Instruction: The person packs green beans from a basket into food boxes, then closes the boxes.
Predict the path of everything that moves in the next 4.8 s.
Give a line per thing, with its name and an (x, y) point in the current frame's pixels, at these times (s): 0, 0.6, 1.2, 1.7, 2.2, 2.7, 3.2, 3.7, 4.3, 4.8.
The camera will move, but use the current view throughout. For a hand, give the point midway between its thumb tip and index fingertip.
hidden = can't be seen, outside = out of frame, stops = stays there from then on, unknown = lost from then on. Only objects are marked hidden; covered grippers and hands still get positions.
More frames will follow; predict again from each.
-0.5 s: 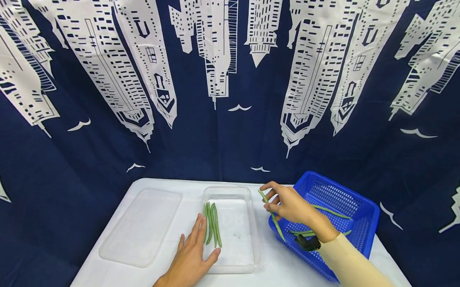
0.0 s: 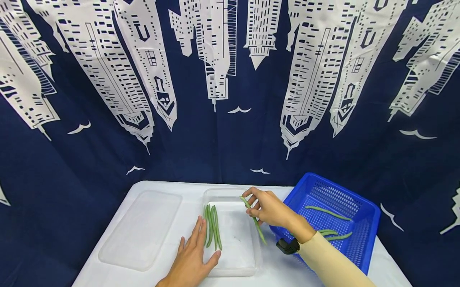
green bean: (254, 219) (239, 218) (232, 224) (228, 227) (224, 228) stops
right hand: (249, 205) (234, 206) (227, 211) (227, 214) (225, 212) (225, 211) (227, 206) (236, 201) (281, 192) (307, 197)

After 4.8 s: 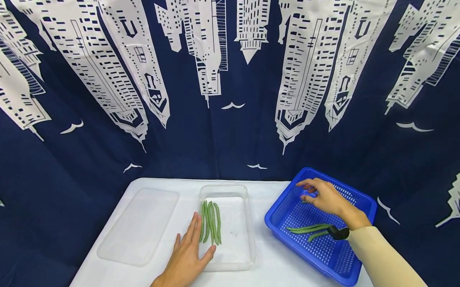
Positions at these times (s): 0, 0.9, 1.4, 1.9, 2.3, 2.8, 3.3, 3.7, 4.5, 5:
green bean: (321, 206) (319, 203) (319, 205) (319, 206) (322, 206) (321, 200) (312, 195) (297, 193) (269, 195) (254, 199)
right hand: (303, 192) (319, 205) (324, 207) (325, 207) (327, 204) (325, 198) (315, 192) (302, 190) (272, 191) (258, 195)

